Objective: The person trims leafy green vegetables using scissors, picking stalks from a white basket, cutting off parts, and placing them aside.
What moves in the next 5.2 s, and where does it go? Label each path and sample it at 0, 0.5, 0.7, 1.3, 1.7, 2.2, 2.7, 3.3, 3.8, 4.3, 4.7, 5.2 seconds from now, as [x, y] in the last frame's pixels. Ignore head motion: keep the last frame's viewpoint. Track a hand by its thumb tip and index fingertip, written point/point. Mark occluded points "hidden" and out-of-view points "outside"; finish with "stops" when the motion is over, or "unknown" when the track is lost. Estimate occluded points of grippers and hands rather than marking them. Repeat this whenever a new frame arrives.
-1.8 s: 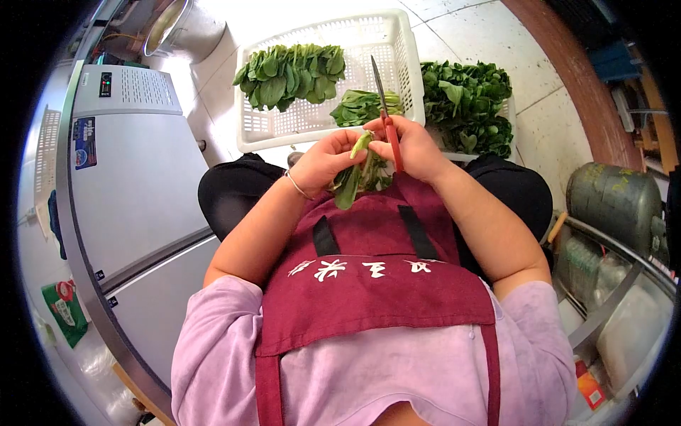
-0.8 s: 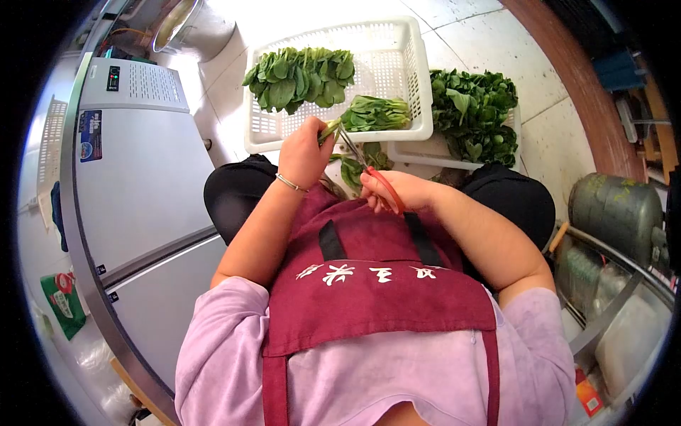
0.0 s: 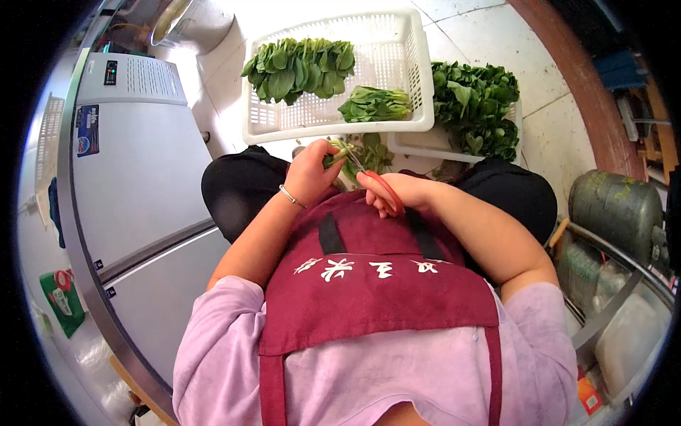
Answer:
red-handled scissors: [367, 174] [369, 182] [369, 182] [373, 157] [383, 138] [393, 120] [393, 120] [385, 132] [384, 137] [398, 114] [376, 144] [376, 157]
bok choy stalk: [330, 160] [334, 171] [329, 169] [348, 177] [328, 138] [342, 54] [357, 53] [351, 55] stops
bok choy stalk: hidden hidden hidden hidden hidden hidden hidden hidden [386, 81] [345, 83] [327, 109] [331, 132]
left hand: [342, 164]/[332, 153] [344, 175]/[336, 166] [337, 171]/[329, 162] [360, 186]/[355, 179] [341, 141]/[342, 135] [357, 45]/[349, 43] [366, 49]/[363, 43] [393, 99]/[395, 91] [395, 81]/[390, 78] [346, 71]/[359, 65] [341, 108]/[337, 107] [344, 132]/[333, 129]
right hand: [358, 173]/[373, 206] [358, 185]/[383, 212] [357, 188]/[384, 212] [365, 177]/[370, 172] [371, 159]/[376, 155] [381, 139]/[386, 138] [386, 137]/[391, 137] [378, 148]/[387, 145] [379, 151]/[386, 145] [384, 126]/[388, 134] [365, 154]/[376, 164] [362, 162]/[375, 186]

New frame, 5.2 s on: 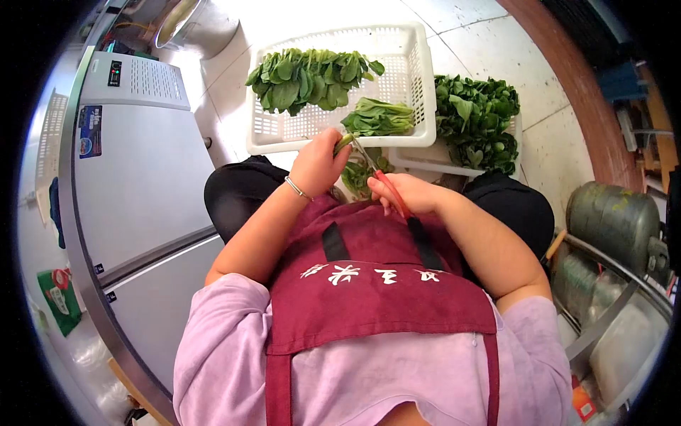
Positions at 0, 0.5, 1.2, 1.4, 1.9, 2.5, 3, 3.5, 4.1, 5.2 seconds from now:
red-handled scissors: [379, 174] [374, 180] [371, 190] [372, 198] [378, 162] [389, 151] [384, 158] [391, 153] [379, 171] [372, 182]
bok choy stalk: [336, 148] [340, 163] [334, 170] [334, 182] [333, 88] [365, 64] [371, 66] stops
bok choy stalk: hidden hidden hidden hidden hidden hidden hidden [347, 100] [341, 143] [319, 159]
left hand: [348, 148]/[338, 144] [348, 162]/[338, 161] [349, 171]/[342, 177] [349, 183]/[344, 188] [343, 78]/[336, 91] [360, 54]/[357, 53] [397, 110]/[396, 102] [354, 82]/[363, 80] [352, 146]/[344, 141] [337, 154]/[328, 158]
right hand: [366, 179]/[378, 202] [360, 185]/[380, 211] [359, 196]/[383, 218] [360, 206]/[391, 222] [367, 179]/[385, 185] [380, 161]/[393, 165] [376, 169]/[389, 169] [380, 165]/[389, 165] [366, 182]/[381, 192] [364, 196]/[387, 207]

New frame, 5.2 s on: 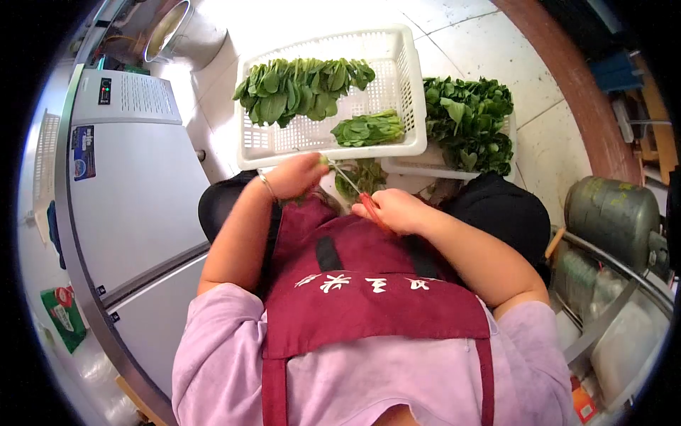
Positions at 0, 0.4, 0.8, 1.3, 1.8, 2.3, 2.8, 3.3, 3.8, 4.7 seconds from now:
red-handled scissors: [362, 196] [370, 171] [378, 168] [369, 175] [371, 177] [373, 175] [370, 185] [365, 200] [364, 209] [375, 169]
bok choy stalk: [309, 174] [345, 76] [367, 77] stops
bok choy stalk: hidden hidden hidden hidden [366, 100] [313, 114] [324, 172] [327, 185] [322, 199] [334, 77]
left hand: [326, 168]/[317, 173] [353, 62]/[337, 63] [345, 58]/[342, 58] [384, 116]/[380, 110] [373, 107]/[367, 97] [299, 93]/[319, 91] [329, 149]/[340, 164] [337, 178]/[335, 189] [336, 196]/[334, 203] [347, 63]/[334, 56]
right hand: [354, 212]/[378, 220] [361, 187]/[375, 189] [370, 181]/[384, 182] [364, 196]/[373, 186] [357, 201]/[373, 185] [360, 193]/[368, 192] [354, 200]/[369, 204] [350, 209]/[375, 228] [353, 225]/[383, 229] [366, 191]/[386, 182]

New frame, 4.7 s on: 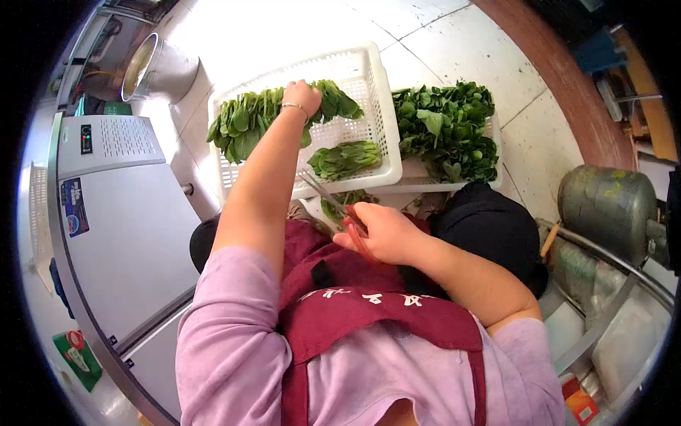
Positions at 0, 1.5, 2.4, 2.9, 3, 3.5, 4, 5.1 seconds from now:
red-handled scissors: [345, 216] [362, 196] [372, 181] [344, 233] [343, 236] [339, 244] [341, 249] [335, 228]
small bunch of bok choy: hidden [307, 168] [343, 220] [298, 214] [300, 220] [303, 234] [303, 242] [293, 193]
left hand: [314, 90]/[301, 83] [296, 153]/[314, 144] [344, 213]/[356, 200] [306, 212]/[305, 209] [308, 218]/[310, 219] [315, 233]/[318, 239] [318, 240]/[318, 248] [313, 203]/[304, 187]
right hand: [338, 241]/[358, 226] [346, 209]/[354, 210] [351, 198]/[356, 195] [333, 253]/[358, 250] [330, 253]/[355, 252] [329, 259]/[358, 265] [332, 262]/[365, 269] [330, 230]/[341, 258]

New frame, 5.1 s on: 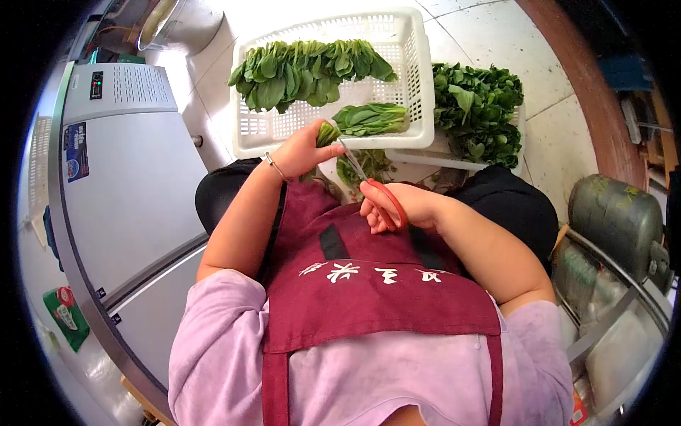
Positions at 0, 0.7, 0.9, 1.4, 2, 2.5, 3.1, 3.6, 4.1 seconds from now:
red-handled scissors: [365, 180] [366, 185] [369, 175] [374, 164] [376, 160] [381, 165] [376, 161] [373, 164] [372, 165]
small bunch of bok choy: [318, 144] [309, 96] [316, 74] [321, 79] stops
left hand: [343, 153]/[332, 137] [319, 86]/[316, 91] [322, 51]/[317, 53] [324, 34]/[318, 31] unknown
right hand: [361, 180]/[365, 214] [352, 202]/[377, 207] [356, 192]/[375, 200] [363, 176]/[371, 187] [364, 173]/[374, 185] [369, 179]/[379, 188] [365, 174]/[374, 183] [361, 178]/[373, 184] [361, 191]/[371, 184]

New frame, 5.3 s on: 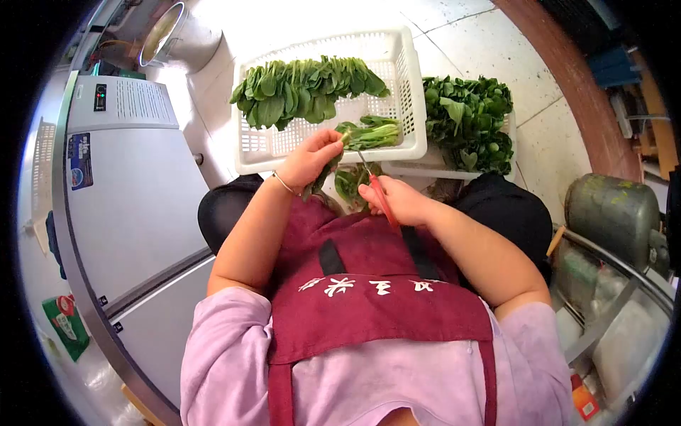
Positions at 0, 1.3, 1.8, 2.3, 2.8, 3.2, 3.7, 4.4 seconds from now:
red-handled scissors: [372, 178] [368, 180] [390, 163] [381, 174] [388, 160] [371, 186] [365, 205] [383, 166]
bok choy stalk: [327, 163] [335, 95] [385, 76] [385, 76] [385, 76] [385, 76] [385, 76] hidden
bok choy stalk: hidden hidden hidden [372, 122] [337, 138] [337, 171] [326, 193] [372, 76]
left hand: [340, 144]/[344, 145] [349, 75]/[340, 73] [375, 68]/[373, 67] [380, 118]/[380, 113] [344, 125]/[351, 131] [345, 163]/[346, 174] [336, 189]/[339, 198] [372, 68]/[367, 65]
right hand: [358, 188]/[370, 197] [356, 199]/[371, 196] [378, 180]/[385, 182] [369, 188]/[379, 188] [374, 169]/[390, 181] [358, 197]/[382, 211] [356, 215]/[383, 232] [374, 184]/[385, 180]

